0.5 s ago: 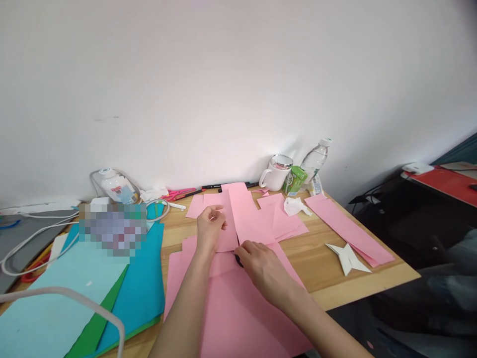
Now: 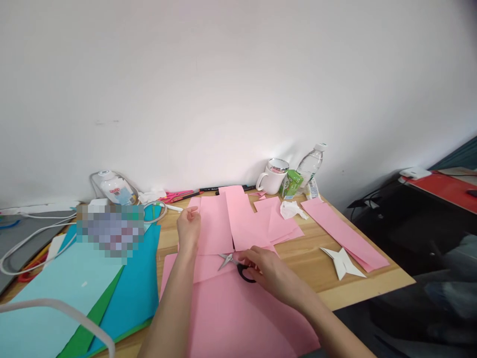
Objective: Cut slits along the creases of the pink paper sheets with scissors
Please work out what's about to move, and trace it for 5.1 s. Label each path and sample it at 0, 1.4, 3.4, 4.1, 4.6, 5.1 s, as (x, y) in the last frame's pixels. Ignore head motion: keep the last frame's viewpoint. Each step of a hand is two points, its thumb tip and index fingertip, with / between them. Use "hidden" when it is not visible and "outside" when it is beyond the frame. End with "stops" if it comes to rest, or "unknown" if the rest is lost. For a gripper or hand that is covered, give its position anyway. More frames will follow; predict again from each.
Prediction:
black-handled scissors: (236, 263) (277, 212) (265, 187) (256, 200) (257, 208) (247, 208)
creased pink paper sheet: (230, 221) (230, 221) (224, 186) (213, 192) (211, 188) (211, 194)
right hand: (252, 267)/(239, 263) (269, 213)/(268, 212) (254, 181)/(260, 182) (244, 197)/(240, 194) (248, 201)/(255, 204) (237, 204)/(240, 206)

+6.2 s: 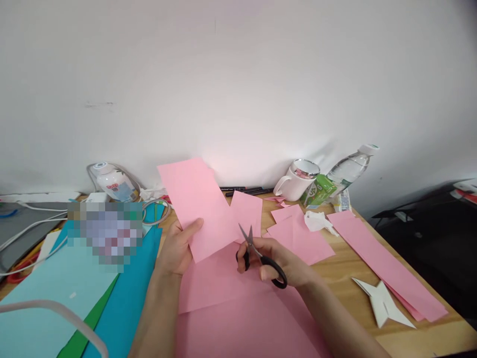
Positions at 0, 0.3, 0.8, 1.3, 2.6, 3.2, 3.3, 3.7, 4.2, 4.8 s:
black-handled scissors: (255, 252) (246, 256) (249, 252) (261, 259) (260, 250) stops
creased pink paper sheet: (201, 206) (198, 209) (199, 215) (212, 220) stops
left hand: (204, 218)/(204, 211) (199, 220)/(198, 208) (198, 213)/(196, 203) (213, 226)/(209, 205) (217, 231)/(217, 216) stops
right hand: (265, 277)/(242, 260) (253, 282)/(230, 260) (248, 276)/(234, 227) (252, 267)/(231, 251) (252, 265)/(241, 251) (253, 262)/(241, 253) (252, 263)/(242, 254) (253, 262)/(243, 255) (252, 263)/(242, 255) (251, 268)/(240, 255)

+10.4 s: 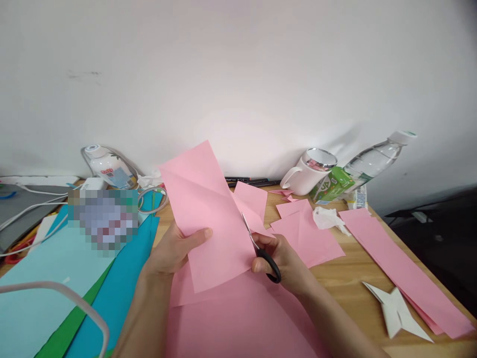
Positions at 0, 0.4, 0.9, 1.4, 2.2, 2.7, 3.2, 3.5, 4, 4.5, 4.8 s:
creased pink paper sheet: (209, 214) (209, 213) (208, 214) (208, 215) (213, 218) stops
left hand: (214, 228)/(212, 215) (213, 228)/(211, 215) (213, 228)/(211, 214) (212, 228)/(210, 215) (217, 227)/(217, 215) (216, 227)/(215, 216) (216, 227)/(215, 214) (216, 228)/(215, 214) (219, 229)/(218, 215) (219, 229)/(220, 214) (219, 228)/(220, 209)

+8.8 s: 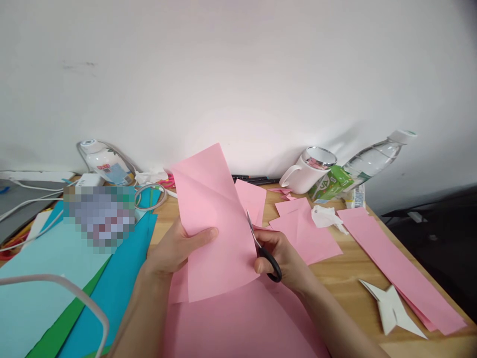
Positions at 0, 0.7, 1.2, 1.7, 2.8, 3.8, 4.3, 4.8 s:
creased pink paper sheet: (215, 221) (215, 220) (214, 219) (214, 219) (212, 231) (210, 232) (212, 232) (214, 237)
left hand: (219, 228)/(214, 201) (218, 228)/(217, 211) (218, 229)/(216, 213) (218, 228)/(217, 213) (214, 221)/(210, 208) (213, 221)/(211, 211) (212, 221)/(209, 208) (214, 225)/(213, 213)
right hand: (258, 269)/(241, 253) (256, 266)/(240, 256) (258, 268)/(244, 264) (258, 268)/(250, 265) (258, 271)/(245, 259) (257, 271)/(246, 264) (256, 273)/(240, 261) (244, 284)/(236, 257)

